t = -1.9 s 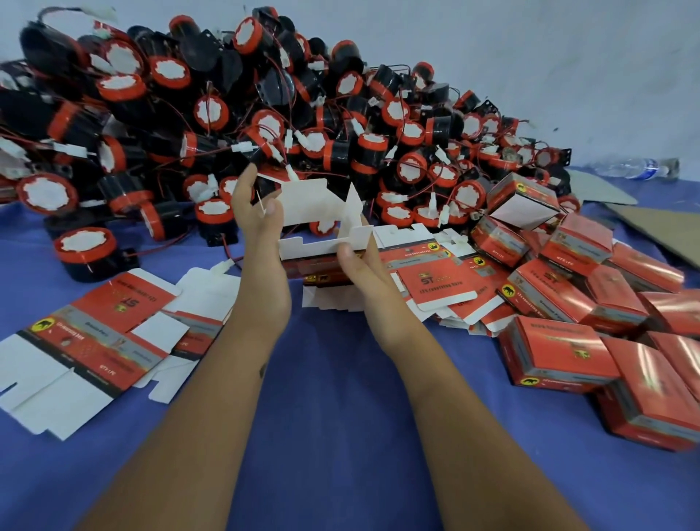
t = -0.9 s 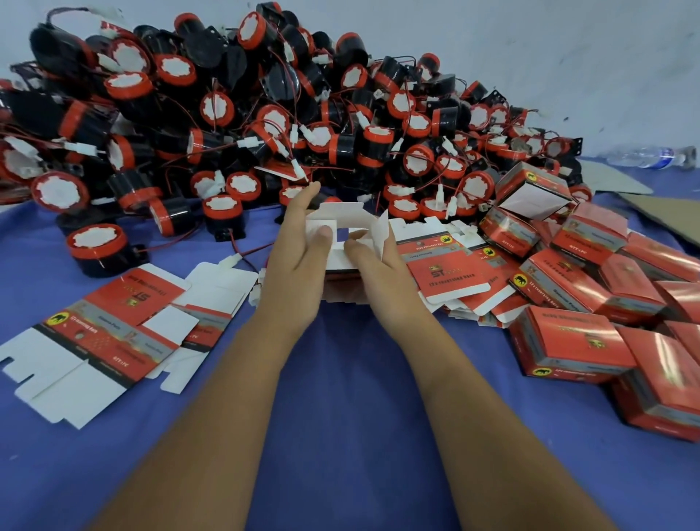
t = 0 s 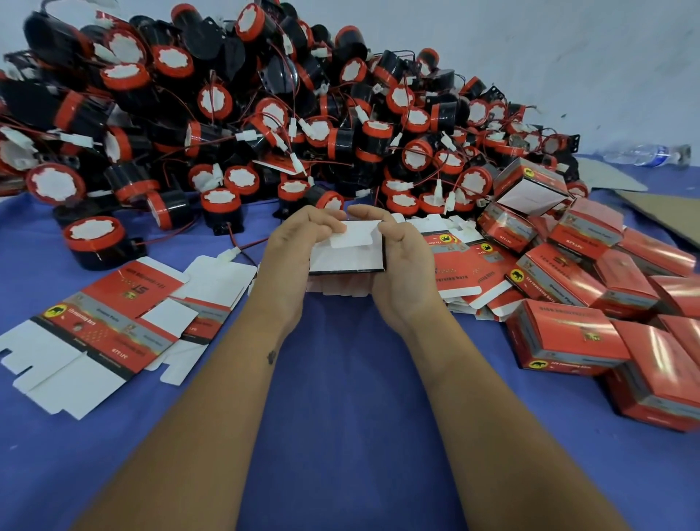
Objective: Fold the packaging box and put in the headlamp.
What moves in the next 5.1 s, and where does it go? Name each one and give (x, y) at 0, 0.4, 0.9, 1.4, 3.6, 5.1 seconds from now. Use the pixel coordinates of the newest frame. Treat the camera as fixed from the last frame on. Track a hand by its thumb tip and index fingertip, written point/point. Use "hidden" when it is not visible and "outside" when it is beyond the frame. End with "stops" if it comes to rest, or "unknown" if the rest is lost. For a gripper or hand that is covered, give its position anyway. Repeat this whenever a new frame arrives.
red packaging box: (346, 247) (333, 236) (335, 234) (336, 233) (334, 213) (336, 241)
black and red headlamp: (326, 199) (326, 199) (326, 199) (326, 199) (423, 180) (328, 250)
left hand: (328, 235)/(347, 235) (318, 227)/(324, 197) (321, 224)/(321, 199) (329, 225)/(317, 182) (348, 252)/(311, 210) (306, 222)/(318, 206)
right hand: (370, 231)/(348, 212) (336, 233)/(341, 210) (344, 231)/(349, 197) (355, 225)/(353, 197) (399, 189)/(423, 159) (379, 204)/(398, 176)

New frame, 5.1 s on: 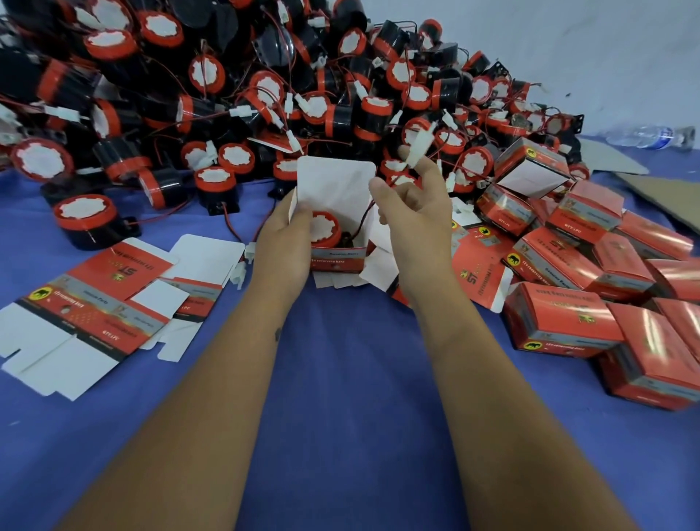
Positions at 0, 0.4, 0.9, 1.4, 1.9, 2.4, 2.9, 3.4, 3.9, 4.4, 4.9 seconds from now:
red packaging box: (334, 222) (330, 222) (334, 220) (335, 221) (333, 221) (331, 226) (331, 237) (334, 230) stops
left hand: (303, 202)/(315, 185) (338, 217)/(322, 191) (332, 227)/(326, 191) (338, 226)/(329, 188) (339, 219)/(311, 188) (296, 200)/(331, 204) (308, 217)/(314, 200) (310, 222)/(313, 195) (313, 230)/(318, 196) (316, 222)/(316, 200) (330, 229)/(322, 206)
right hand: (378, 183)/(398, 154) (378, 171)/(360, 187) (360, 194)/(358, 180) (356, 205)/(354, 189) (355, 221)/(367, 189) (351, 214)/(342, 227) (353, 227)/(344, 212) (354, 230)/(343, 208) (354, 229)/(340, 207) (356, 217)/(347, 211) (359, 227)/(352, 224)

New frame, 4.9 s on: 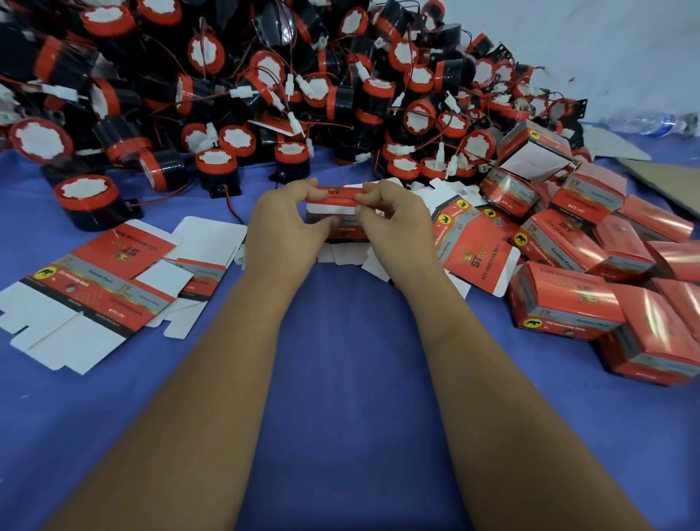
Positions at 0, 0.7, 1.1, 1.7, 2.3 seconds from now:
red packaging box: (339, 211) (344, 210) (359, 180) (575, 180) (575, 180)
red packaging box: hidden hidden hidden (403, 234) (358, 219)
left hand: (333, 211)/(325, 187) (330, 213)/(318, 203) (313, 190)/(313, 166) (400, 258)/(384, 221) (299, 169)/(289, 147)
right hand: (362, 209)/(355, 205) (366, 224)/(353, 215) (349, 208)/(362, 166) (443, 197)/(458, 171) (408, 155)/(420, 143)

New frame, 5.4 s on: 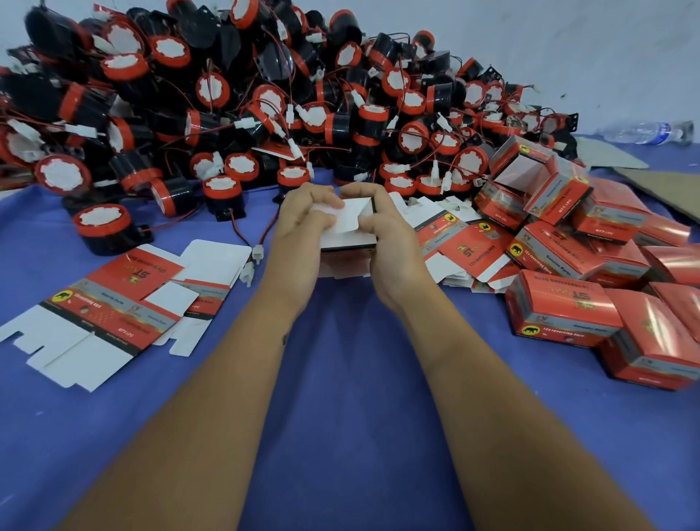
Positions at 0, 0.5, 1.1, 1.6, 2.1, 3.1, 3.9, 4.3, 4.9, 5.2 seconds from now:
red packaging box: (346, 228) (331, 221) (332, 212) (324, 190) (284, 181) (292, 201) (297, 200) (277, 197) (323, 200) (327, 198)
black and red headlamp: (430, 186) (430, 186) (430, 186) (427, 182) (427, 228) hidden (353, 224) (390, 175) (336, 210) (332, 215)
right hand: (359, 228)/(337, 195) (340, 214)/(340, 190) (372, 175)/(363, 169) (424, 174)/(427, 172) (338, 247)/(344, 262) (368, 185)/(357, 204) (337, 229)/(353, 204) (370, 196)/(393, 165) (321, 229)/(335, 200) (318, 226)/(336, 210)

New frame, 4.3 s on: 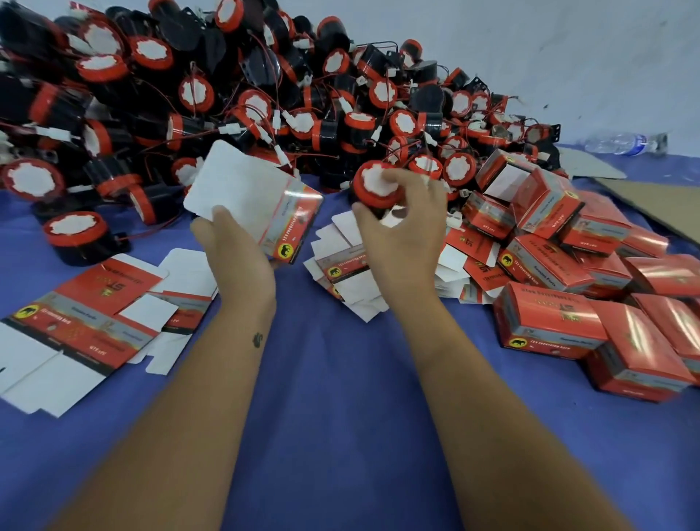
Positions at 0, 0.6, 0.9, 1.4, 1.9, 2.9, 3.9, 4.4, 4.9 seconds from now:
red packaging box: (262, 206) (309, 209) (313, 208) (319, 208) (318, 219) (329, 235) (326, 234) (328, 234) (332, 255)
black and red headlamp: (377, 186) (323, 220) (319, 226) (320, 229) (311, 231) (317, 246) (316, 243) (319, 242) (330, 247)
left hand: (217, 210)/(229, 206) (289, 199)/(300, 208) (294, 204)/(308, 206) (307, 218)/(320, 213) (292, 210)/(311, 203) (329, 244)/(326, 209) (329, 235)/(304, 204) (296, 212)/(329, 216) (300, 234)/(303, 221)
right hand: (358, 206)/(381, 176) (308, 239)/(322, 210) (304, 237)/(323, 221) (309, 241)/(324, 222) (322, 206)/(314, 189) (354, 182)/(327, 185) (355, 236)/(351, 195) (343, 228)/(337, 238) (370, 227)/(340, 225)

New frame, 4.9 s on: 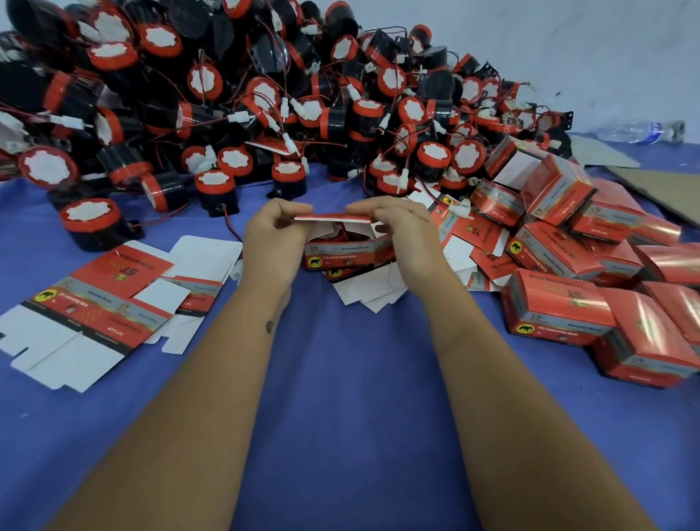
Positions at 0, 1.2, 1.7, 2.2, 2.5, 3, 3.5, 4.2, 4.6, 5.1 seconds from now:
red packaging box: (341, 241) (342, 232) (339, 226) (345, 218) (361, 185) (537, 184) stops
red packaging box: (366, 282) (366, 282) (366, 282) (366, 282) (366, 282) (377, 241) (308, 203) (313, 210) (373, 214) (348, 179)
left hand: (309, 221)/(312, 208) (325, 224)/(326, 206) (332, 229)/(331, 221) (327, 237)/(342, 229) (309, 218)/(319, 194) (372, 257)/(340, 212) (277, 199)/(256, 177) (267, 163)/(272, 144) (387, 246)/(362, 160) (343, 183)/(327, 158)
right hand: (379, 214)/(349, 212) (355, 218)/(348, 208) (357, 229)/(353, 230) (349, 242)/(353, 224) (362, 218)/(381, 192) (445, 203)/(459, 164) (352, 241)/(344, 191) (335, 231)/(327, 249) (412, 195)/(394, 213) (395, 164)/(377, 171)

